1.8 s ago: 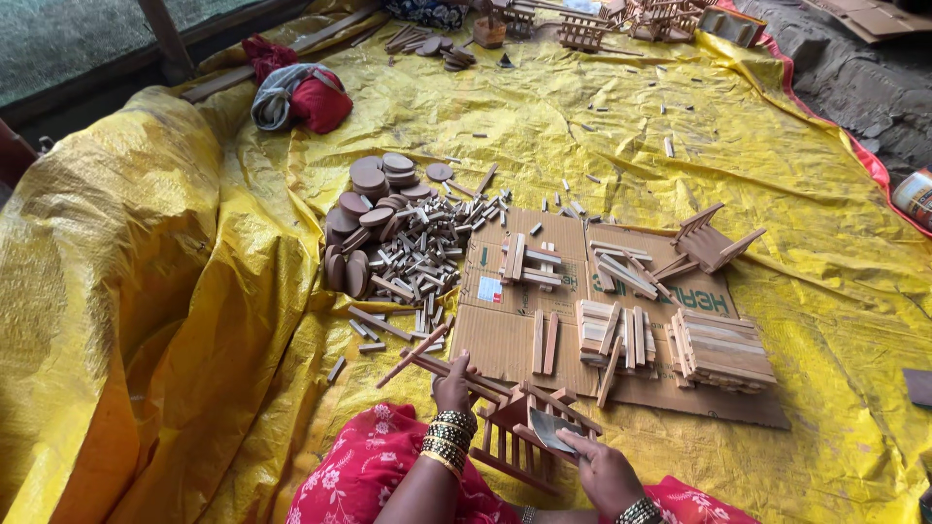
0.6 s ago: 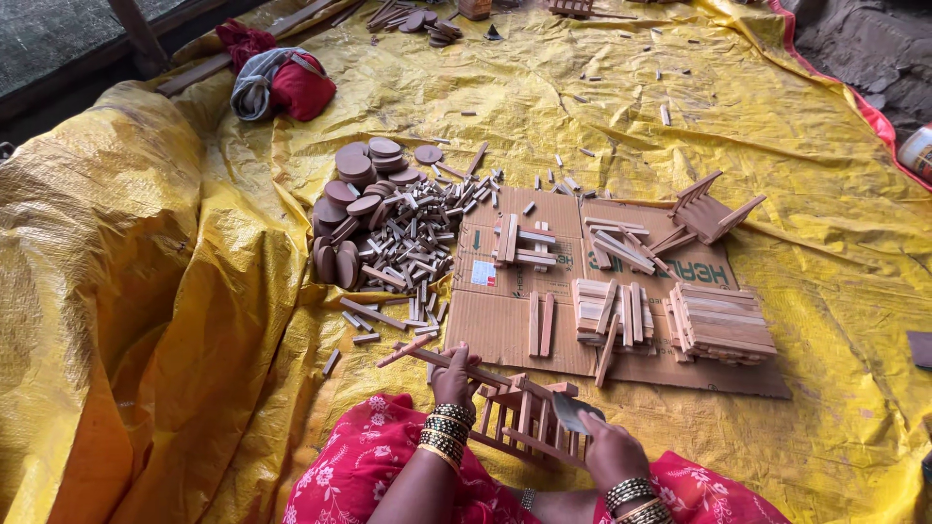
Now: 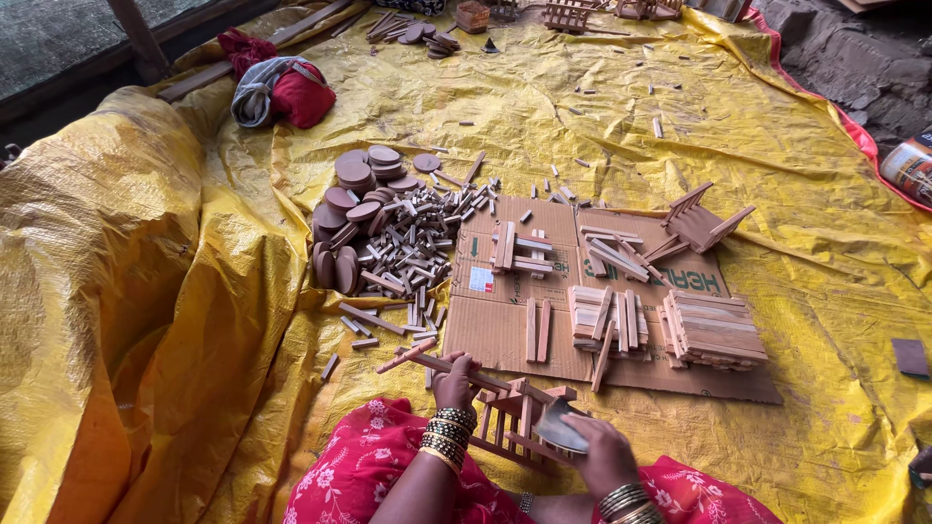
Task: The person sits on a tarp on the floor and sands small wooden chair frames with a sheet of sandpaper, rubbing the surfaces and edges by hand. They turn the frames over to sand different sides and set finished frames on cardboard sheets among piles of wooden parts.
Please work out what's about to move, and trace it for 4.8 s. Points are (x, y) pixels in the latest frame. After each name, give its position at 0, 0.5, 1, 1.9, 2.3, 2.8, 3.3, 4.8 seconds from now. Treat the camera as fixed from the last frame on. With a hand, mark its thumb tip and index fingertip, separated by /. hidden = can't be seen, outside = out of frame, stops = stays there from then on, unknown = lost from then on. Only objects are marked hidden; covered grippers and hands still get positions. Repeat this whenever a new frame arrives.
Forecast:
gray sandpaper sheet: (561, 426) (552, 392) (603, 408) (611, 400) (559, 454) (593, 458) (633, 463) (602, 425)
left hand: (466, 348)/(465, 346) (464, 345)/(461, 344) (457, 360)/(448, 354) (462, 366)/(452, 359) (474, 377)/(467, 364) (455, 370)/(443, 360) (448, 372)/(438, 364) (447, 375)/(438, 369)
right hand: (580, 448)/(562, 416) (570, 419)/(560, 393) (621, 428)/(607, 408) (619, 420)/(648, 389) (576, 447)/(566, 432) (607, 452)/(605, 420) (635, 443)/(639, 430) (616, 436)/(610, 416)

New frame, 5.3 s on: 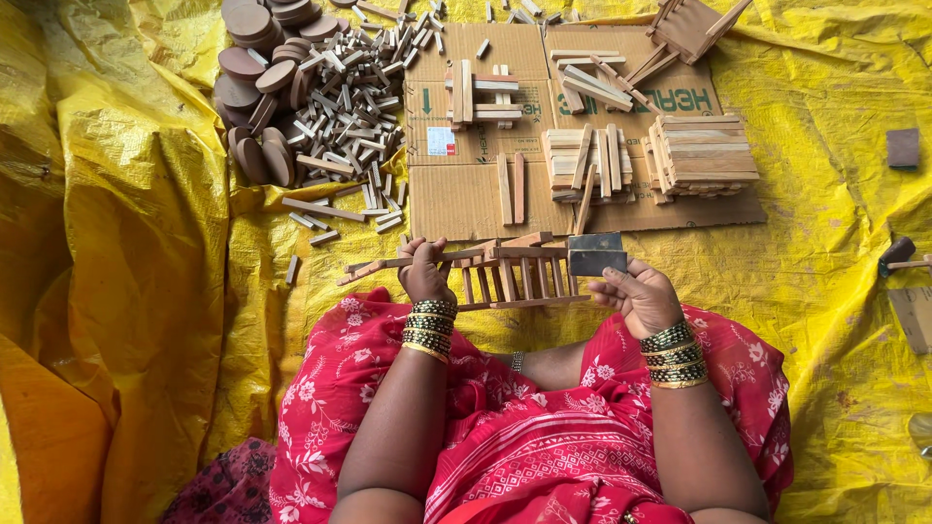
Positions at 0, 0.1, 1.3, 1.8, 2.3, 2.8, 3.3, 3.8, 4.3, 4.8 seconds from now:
wooden toy frame with long shafts and crossbar: (502, 259) (502, 259) (500, 279) (494, 279) (491, 290) (487, 294) (489, 291) (491, 290) (512, 282) (539, 293)
gray sandpaper sheet: (596, 255) (596, 255) (557, 287) (545, 292) (545, 333) (534, 330) (543, 314) (545, 334) (550, 366) (558, 356)
left hand: (431, 244)/(421, 238) (431, 243)/(420, 238) (436, 256)/(426, 251) (431, 258)/(421, 254) (435, 257)/(428, 253) (427, 261)/(417, 261) (419, 262)/(412, 263) (417, 257)/(418, 262) (430, 256)/(435, 256) (451, 274)/(455, 271)
right hand: (612, 272)/(606, 262) (612, 269)/(607, 265) (564, 301)/(562, 291) (561, 313)/(552, 297) (559, 342)/(549, 332) (550, 345)/(531, 330) (554, 330)/(532, 320) (563, 346)/(550, 338) (553, 360)/(541, 356) (556, 360)/(545, 348)

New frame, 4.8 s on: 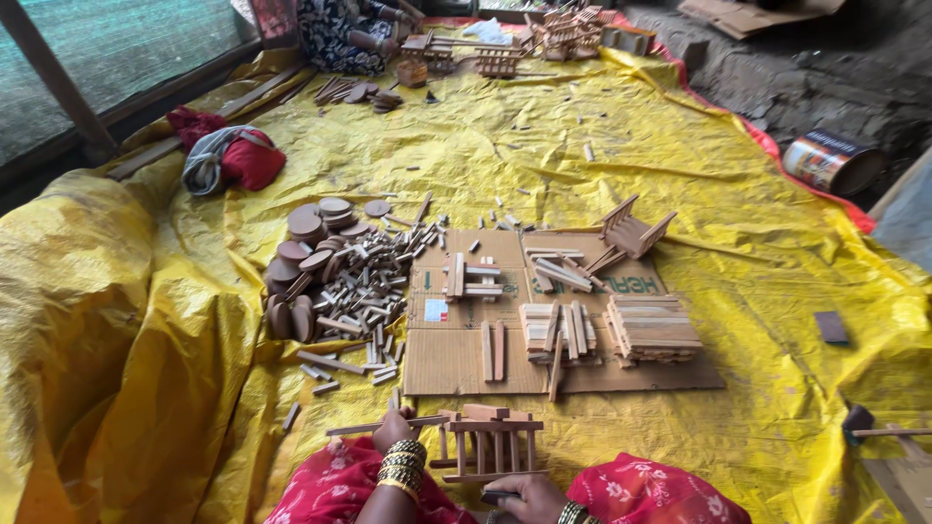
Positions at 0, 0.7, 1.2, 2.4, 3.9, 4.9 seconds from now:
wooden toy frame with long shafts and crossbar: (481, 426) (443, 398) (445, 430) (451, 415) (450, 422) (442, 427)
gray sandpaper sheet: (499, 498) (528, 421) (541, 429) (523, 429) (506, 414) hidden
comb-like wooden railing: hidden hidden hidden (466, 433) (476, 420) (482, 445)
left hand: (400, 402)/(403, 400) (381, 374)/(393, 385) (393, 393)/(400, 401) (399, 381)/(411, 389) (385, 390)/(401, 401) (376, 388)/(395, 401)
right hand: (496, 501)/(488, 489) (525, 412)/(524, 400) (538, 426)/(538, 424) (466, 422)/(466, 391) (483, 441)/(482, 408) (456, 441)/(468, 425)

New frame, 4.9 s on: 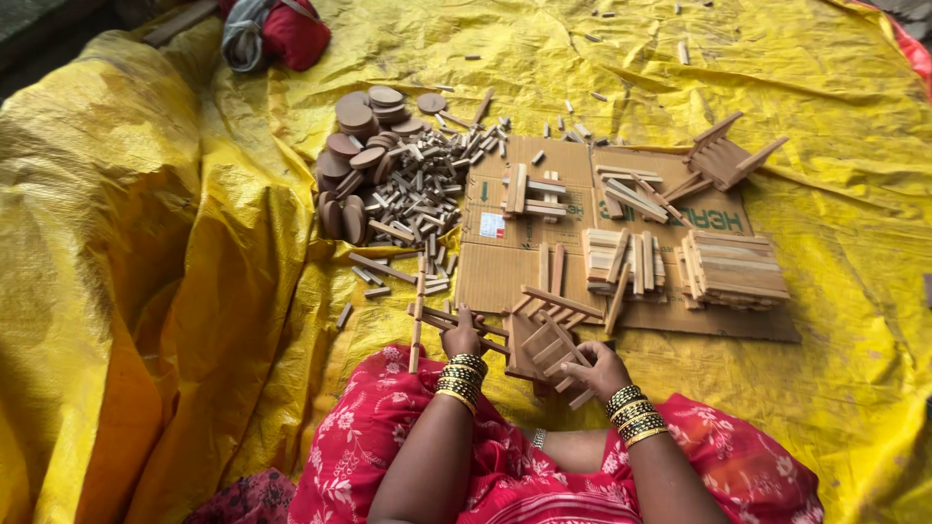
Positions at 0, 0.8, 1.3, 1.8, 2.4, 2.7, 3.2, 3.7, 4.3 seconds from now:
wooden toy frame with long shafts and crossbar: (533, 341) (530, 338) (529, 343) (532, 344) (513, 352) (510, 355) (510, 353) (514, 359) (528, 371)
gray sandpaper sheet: hidden (593, 361) (593, 361) (593, 361) (565, 359) (509, 381) (528, 381) (540, 396) (571, 351)
comb-like wooden railing: (562, 361) (782, 322) (710, 375) (737, 354) stops
left hand: (462, 290)/(480, 306) (455, 293)/(468, 304) (454, 300)/(465, 310) (460, 303)/(468, 311) (443, 306)/(459, 319) (440, 314)/(455, 325) (441, 313)/(453, 324) (446, 314)/(454, 321) (471, 324)/(482, 327)
right hand: (552, 358)/(563, 342) (766, 325)/(770, 306) (718, 352)/(714, 348) (641, 334)/(656, 321) (576, 366)/(575, 354) (511, 387)/(503, 366) (527, 380)/(525, 362) (549, 403)/(549, 409) (583, 366)/(576, 332)

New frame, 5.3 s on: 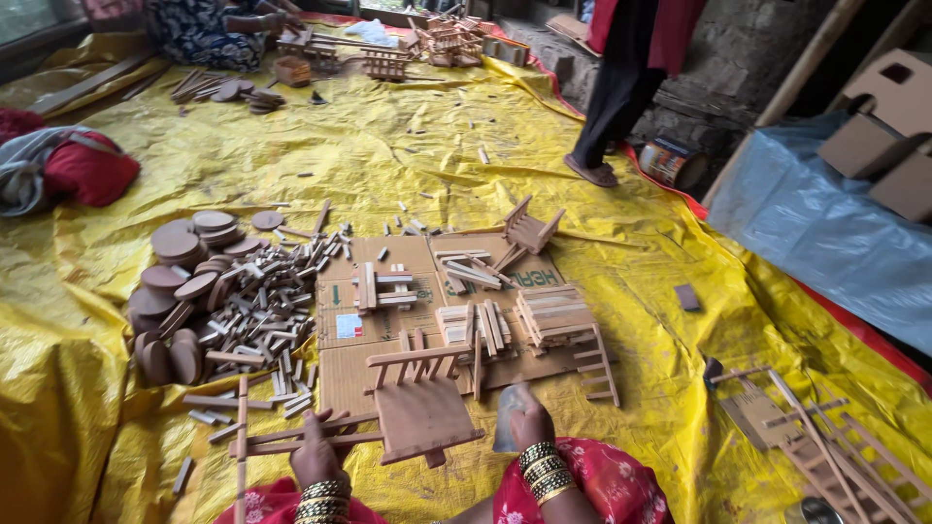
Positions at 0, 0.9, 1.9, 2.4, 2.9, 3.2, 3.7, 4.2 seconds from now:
wooden toy frame with long shafts and crossbar: (419, 416) (527, 404) (713, 365) (699, 307) (764, 387) stops
gray sandpaper sheet: (508, 418) (587, 471) (705, 368) (694, 306) (691, 383) (761, 444) (810, 520) outside
left hand: (303, 404)/(330, 402) (432, 431)/(440, 429) (490, 461)/(463, 444) unknown
right hand: (509, 402)/(526, 371) (593, 423)/(578, 427) (745, 356)/(733, 364) (722, 288)/(719, 297) (698, 382)/(716, 365) (766, 445)/(773, 451) (818, 514)/(822, 521) outside/(807, 523)

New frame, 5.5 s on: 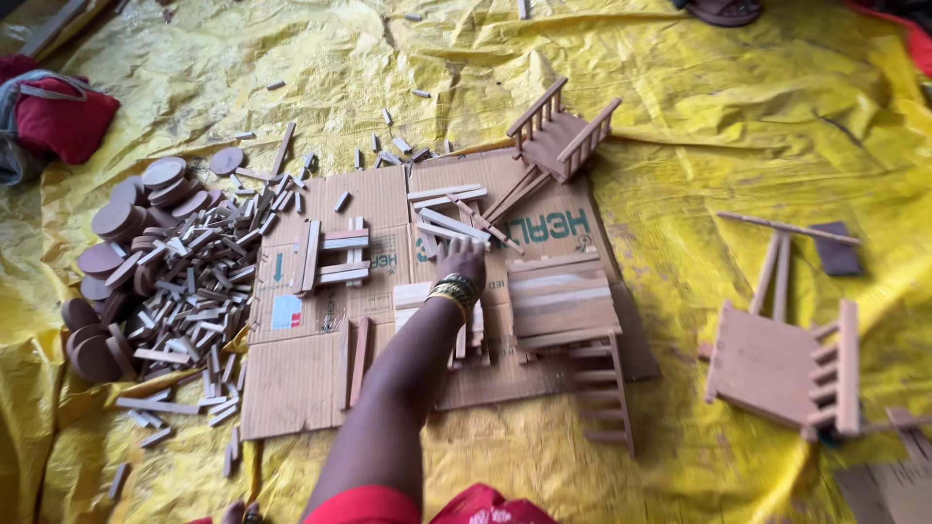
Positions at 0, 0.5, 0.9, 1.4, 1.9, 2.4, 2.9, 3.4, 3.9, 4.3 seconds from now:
wooden toy frame with two railings: (559, 143) (536, 151) (489, 175) outside outside outside outside outside outside outside
left hand: (484, 259)/(487, 234) (509, 209)/(488, 209) (348, 61)/(340, 76) outside outside (59, 495)/(87, 505) outside outside outside (22, 514)/(55, 512)

